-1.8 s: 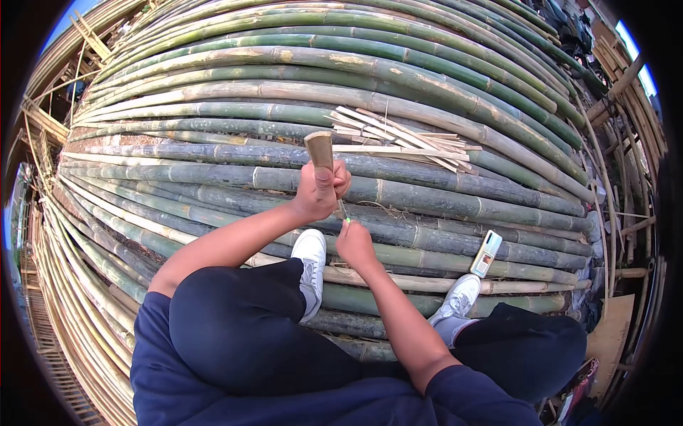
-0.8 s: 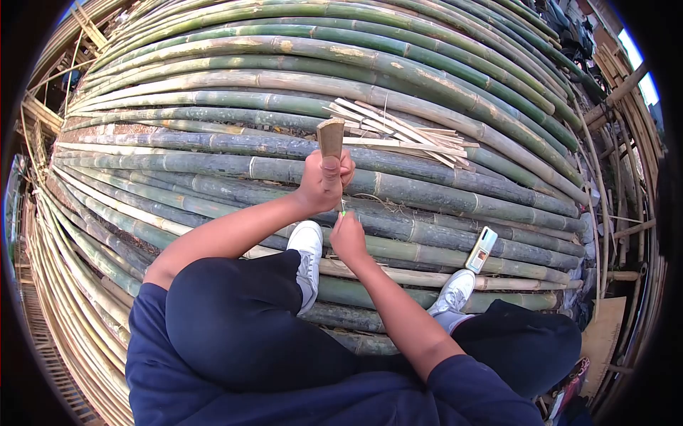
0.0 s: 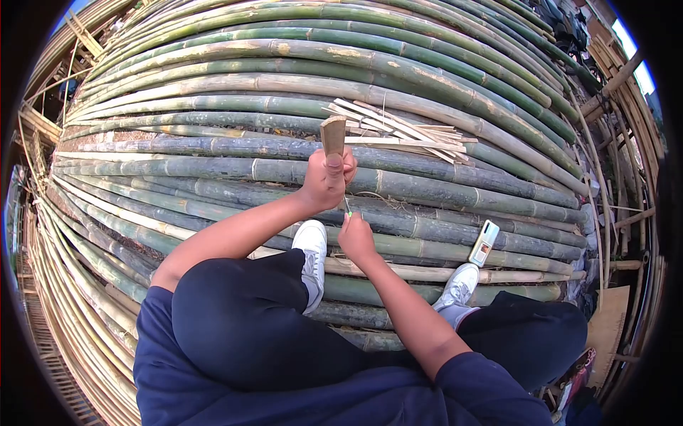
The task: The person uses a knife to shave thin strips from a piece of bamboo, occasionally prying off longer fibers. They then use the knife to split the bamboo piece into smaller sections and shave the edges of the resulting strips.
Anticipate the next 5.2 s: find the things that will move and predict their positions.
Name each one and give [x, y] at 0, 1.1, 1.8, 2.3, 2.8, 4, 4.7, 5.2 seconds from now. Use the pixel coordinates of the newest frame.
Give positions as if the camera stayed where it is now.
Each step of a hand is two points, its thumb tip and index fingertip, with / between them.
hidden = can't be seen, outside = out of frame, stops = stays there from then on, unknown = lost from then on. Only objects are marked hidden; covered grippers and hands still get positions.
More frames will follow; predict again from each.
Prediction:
flat bamboo strip: [334, 158] [320, 151] [336, 164] [295, 157] [305, 163] [306, 164] [303, 150] [318, 166]
left hand: [336, 160]/[341, 174] [317, 146]/[327, 165] [336, 173]/[332, 184] [279, 155]/[300, 169] [291, 160]/[308, 174] [292, 162]/[307, 172] [298, 155]/[309, 167] [339, 175]/[324, 188]
right hand: [345, 214]/[349, 224] [347, 222]/[351, 215] [339, 236]/[344, 232] [342, 218]/[348, 223] [343, 224]/[348, 223] [342, 222]/[347, 224] [339, 220]/[346, 226] [334, 222]/[339, 222]

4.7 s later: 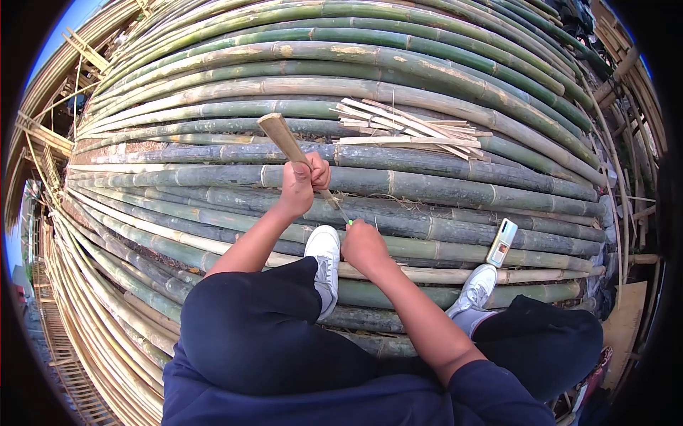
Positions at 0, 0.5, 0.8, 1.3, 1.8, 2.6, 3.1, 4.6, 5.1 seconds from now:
flat bamboo strip: [301, 161] [321, 174] [314, 201] [293, 165] [296, 167] [294, 158] [306, 168] [286, 157] [304, 172]
green-handled knife: [349, 222] [346, 217] [344, 217] [340, 218] [343, 218] [335, 203] [348, 219] [337, 202] [355, 216]
left hand: [294, 167]/[310, 177] [342, 183]/[330, 196] [338, 183]/[324, 205] [298, 184]/[310, 192] [296, 179]/[313, 189] [293, 172]/[310, 182] [304, 184]/[321, 193] [280, 168]/[302, 179] [292, 166]/[302, 152]
right hand: [348, 227]/[355, 233] [343, 229]/[349, 229] [337, 225]/[343, 219] [339, 226]/[345, 231] [343, 226]/[350, 228] [340, 220]/[344, 214] [351, 236]/[355, 231] [343, 209]/[345, 210] [357, 225]/[362, 225]

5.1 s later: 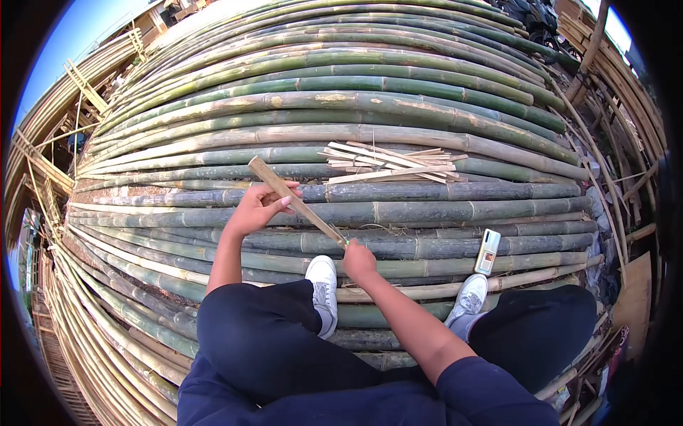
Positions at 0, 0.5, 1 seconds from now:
flat bamboo strip: [299, 204] [331, 230] [395, 282]
green-handled knife: [346, 242] [377, 226] [411, 174]
left hand: [288, 197]/[296, 186] [328, 228]/[342, 208] [376, 246]/[368, 223]
right hand: [348, 250]/[353, 250] [376, 233]/[381, 237] [410, 181]/[409, 188]

